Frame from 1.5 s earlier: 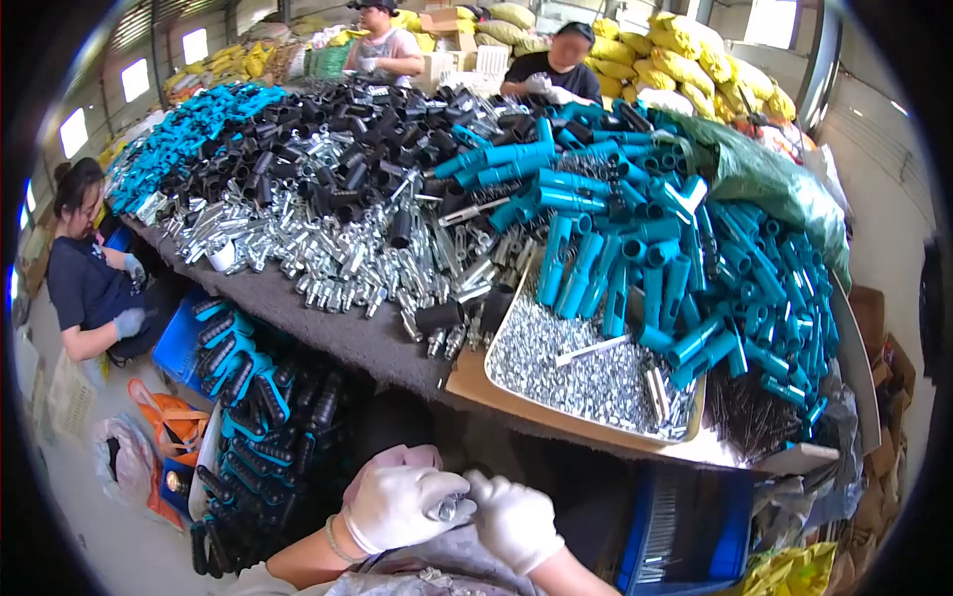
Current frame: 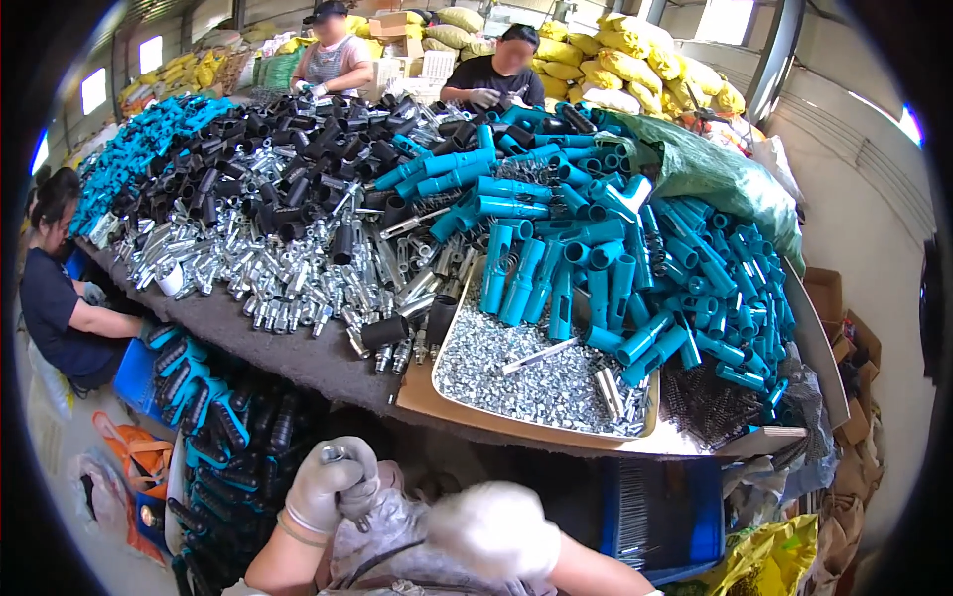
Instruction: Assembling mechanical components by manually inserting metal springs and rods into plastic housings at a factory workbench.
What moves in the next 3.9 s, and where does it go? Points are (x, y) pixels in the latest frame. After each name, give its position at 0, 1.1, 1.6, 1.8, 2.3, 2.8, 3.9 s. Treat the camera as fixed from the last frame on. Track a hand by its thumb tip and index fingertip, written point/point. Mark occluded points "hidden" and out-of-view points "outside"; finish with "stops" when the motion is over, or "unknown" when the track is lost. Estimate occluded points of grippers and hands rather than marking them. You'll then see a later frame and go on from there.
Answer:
slotted steel shaft: (337, 459) (379, 410) (357, 430) (375, 450) (452, 531) (450, 521) (437, 509)
short coil spring: hidden (446, 480) (435, 490) (423, 502) (470, 535) (463, 521) (450, 506)
left hand: (364, 475)/(367, 485) (397, 415)/(387, 404) (355, 387)/(357, 358) (337, 409)/(337, 369) (442, 549)/(452, 527) (436, 534)/(439, 518) (432, 527)/(439, 508)
right hand: (445, 542)/(439, 530) (453, 500)/(458, 469) (436, 506)/(436, 480) (417, 514)/(421, 487) (466, 543)/(468, 508) (628, 495)/(627, 488) (637, 471)/(646, 465)

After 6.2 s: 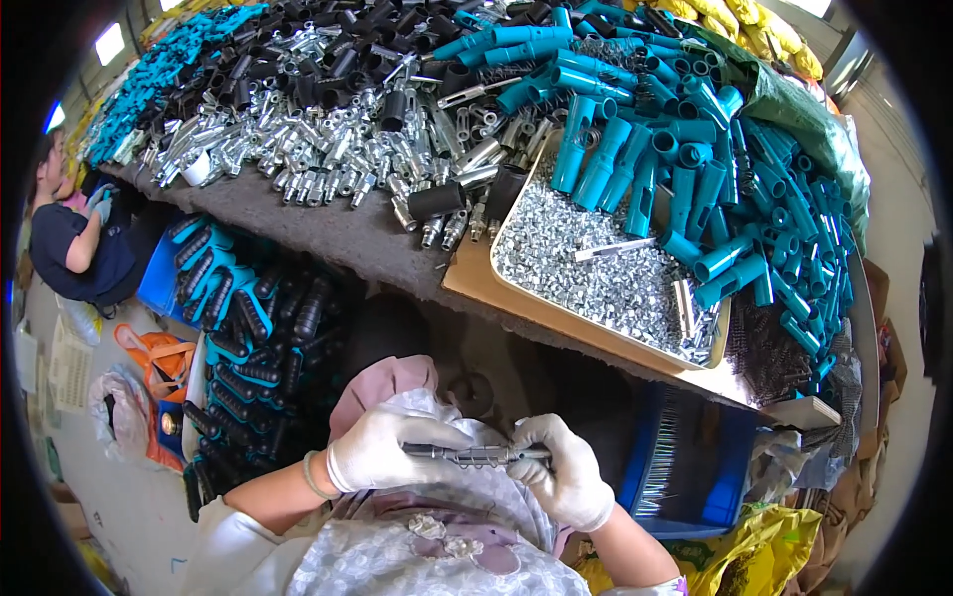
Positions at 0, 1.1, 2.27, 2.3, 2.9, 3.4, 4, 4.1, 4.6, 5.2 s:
slotted steel shaft: (454, 454) (464, 438) (447, 446) (447, 449) (448, 476) (465, 477) hidden hidden hidden hidden
teal slotted plastic tube: (730, 280) (730, 280) (560, 442) (551, 449) (507, 475) (523, 477) (539, 454) (537, 450) (509, 441) (492, 434)
left hand: (453, 480)/(463, 445) (455, 451)/(460, 431) (467, 468)/(472, 438) (469, 470)/(474, 440) (474, 501)/(489, 463) (498, 503)/(519, 461) (513, 479)/(539, 432) (511, 474)/(543, 427) (481, 463)/(497, 429) (474, 457)/(488, 425)
right hand: (504, 468)/(518, 443) (521, 428)/(481, 392) (573, 465)/(572, 427) (556, 473)/(557, 437) (514, 472)/(504, 459) (529, 477)/(525, 436) (682, 329)/(679, 322) (707, 298)/(703, 289) (696, 300)/(697, 296) (526, 447)/(528, 439)

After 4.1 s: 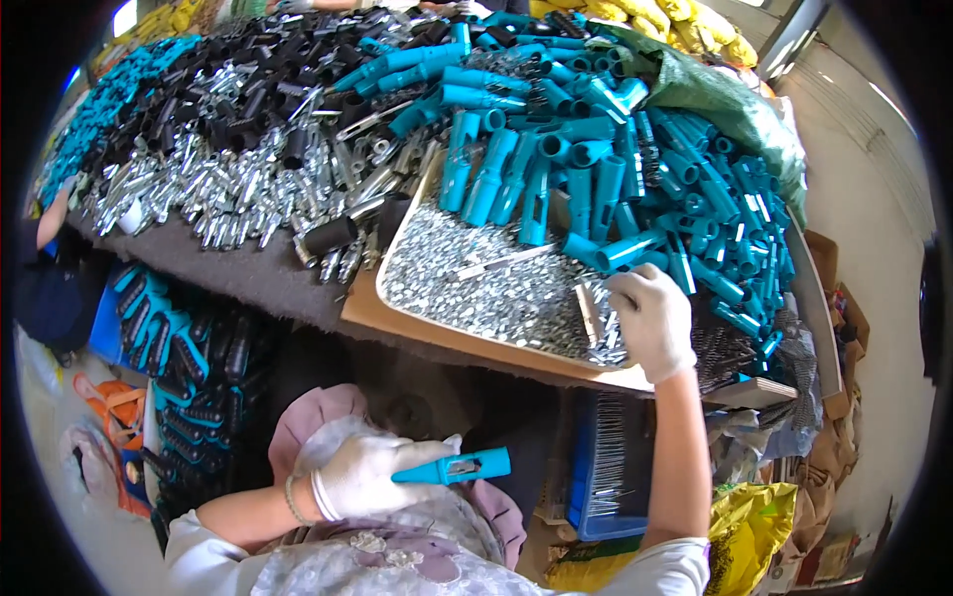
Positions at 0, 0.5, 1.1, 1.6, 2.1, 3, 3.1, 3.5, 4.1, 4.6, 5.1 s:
slotted steel shaft: hidden hidden hidden hidden hidden (365, 453) (371, 451) (374, 451) (372, 459) (349, 475) hidden
teal slotted plastic tube: (453, 468) (427, 460) (408, 455) (416, 470) (424, 469) (443, 432) (447, 428) (428, 414) (434, 423) (415, 468) (423, 470)
shiny steel cylinder tool: (588, 316) (588, 316) (588, 316) (588, 316) (588, 316) (588, 316) (586, 305) (495, 390) (504, 383) (616, 319) (616, 319)
left hand: (433, 493)/(456, 444) (405, 484)/(415, 449) (399, 478)/(409, 447) (409, 491)/(415, 459) (408, 490)/(426, 448) (396, 477)/(404, 434) (397, 471)/(407, 434) (400, 464)/(403, 426) (399, 471)/(398, 420) (373, 485)/(389, 441) (396, 483)/(410, 450)
right hand: (618, 295)/(613, 286) (609, 298)/(611, 294) (444, 465)/(443, 457) (430, 482)/(445, 447) (428, 483)/(438, 464) (594, 317)/(596, 309) (595, 318)/(605, 301) (561, 394)/(560, 351) (518, 406)/(518, 362) (430, 478)/(437, 441) (477, 343)/(483, 338)

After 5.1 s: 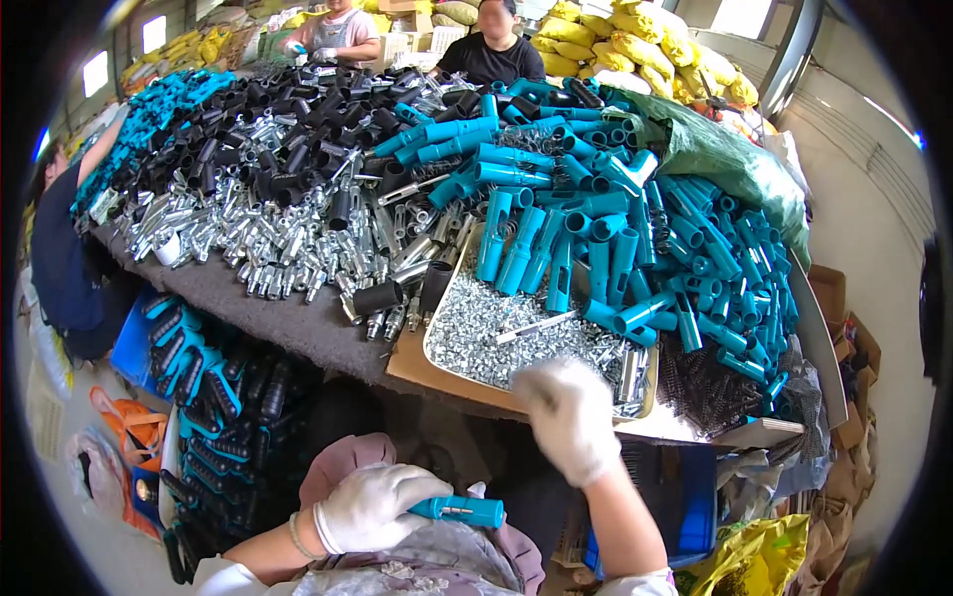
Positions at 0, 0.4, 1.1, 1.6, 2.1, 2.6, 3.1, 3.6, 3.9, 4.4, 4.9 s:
slotted steel shaft: hidden hidden hidden hidden hidden hidden hidden hidden (307, 485) (307, 499) (346, 523)
teal slotted plastic tube: (457, 510) (446, 497) (445, 489) (425, 499) (415, 500) (446, 482) (391, 420) (362, 435) (320, 413) (313, 423) (383, 460)
black grip sleeve: (377, 298) (377, 298) (377, 298) (377, 298) (377, 298) (377, 298) (377, 298) (377, 298) (377, 298) (378, 376) (459, 422)
left hand: (430, 521)/(446, 492) (432, 517)/(437, 481) (425, 511)/(422, 465) (422, 499)/(440, 450) (431, 521)/(427, 457) (421, 508)/(429, 474) (383, 459)/(381, 425) (347, 469)/(356, 433) (305, 441)/(335, 415) (296, 446)/(322, 416) (369, 482)/(388, 453)
right hand: (510, 398)/(514, 394) (530, 334)/(538, 331) (459, 455)/(463, 446) (432, 489)/(444, 472) (446, 505)/(428, 478) (527, 334)/(537, 334) (399, 454)/(402, 448) (353, 447)/(368, 429) (343, 401)/(350, 374) (398, 376)/(384, 355) (482, 410)/(468, 405)

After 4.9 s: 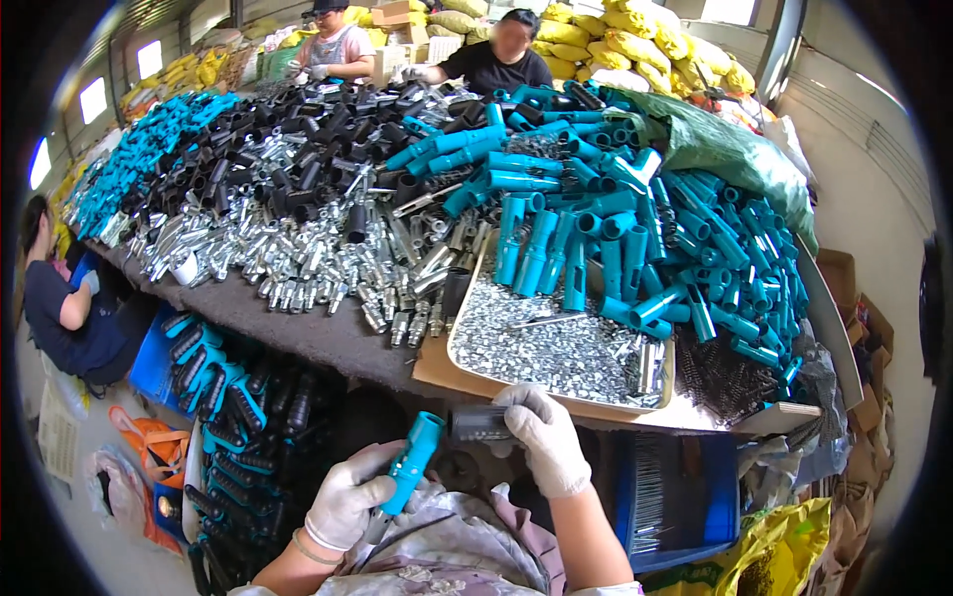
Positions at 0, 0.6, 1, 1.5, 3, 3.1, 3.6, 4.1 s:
slotted steel shaft: (377, 527) (425, 539) hidden hidden hidden hidden hidden hidden
teal slotted plastic tube: (411, 463) (461, 490) (492, 495) (485, 467) (435, 416) (444, 418) (435, 442) (412, 488)
black grip sleeve: (484, 423) (491, 441) (481, 499) (473, 476) (423, 425) (430, 428) (420, 451) (416, 485)
teal angled plastic housing: (637, 170) (637, 170) (637, 170) (637, 170) (636, 165) (635, 168) (578, 386) (530, 481)
long dark coil spring: hidden hidden hidden hidden (455, 393) (463, 398) (461, 421) (475, 480)
left hand: (399, 486)/(416, 457) (444, 486)/(461, 482) (481, 522)/(481, 480) (472, 499)/(476, 469) (430, 452)/(430, 401) (439, 454)/(436, 403) (435, 488)/(424, 429) (412, 518)/(415, 456)
right hand: (507, 410)/(492, 406) (481, 470)/(493, 393) (554, 465)/(548, 445) (618, 380)/(624, 378) (619, 201)/(620, 173) (617, 196)/(627, 169) (613, 373)/(590, 341) (525, 493)/(521, 463)

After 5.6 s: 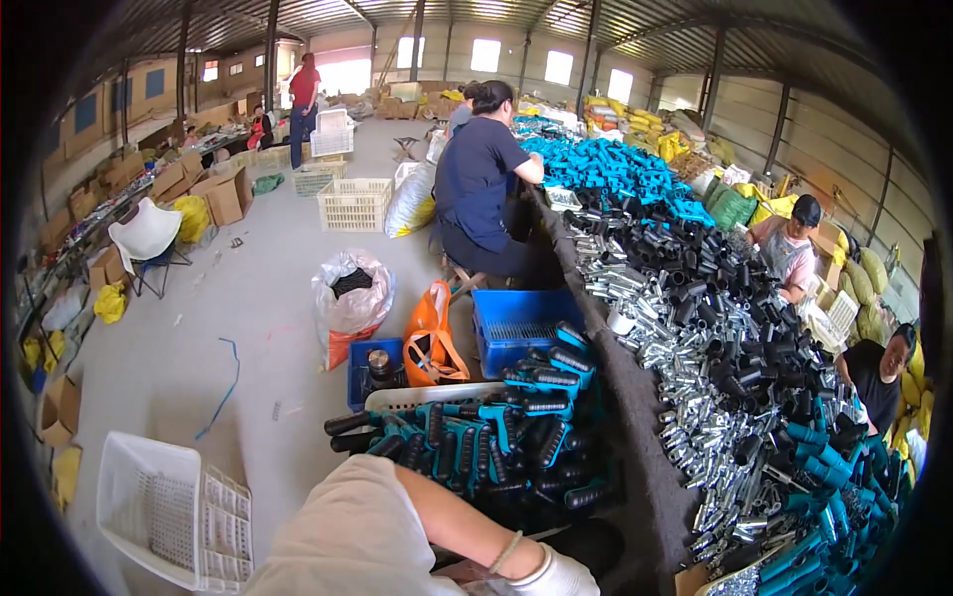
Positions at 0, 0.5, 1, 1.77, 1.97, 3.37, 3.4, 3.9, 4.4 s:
left hand: outside outside outside (689, 574)/(699, 563) (702, 506)/(710, 498) outside/(600, 590) outside/(594, 590) outside outside

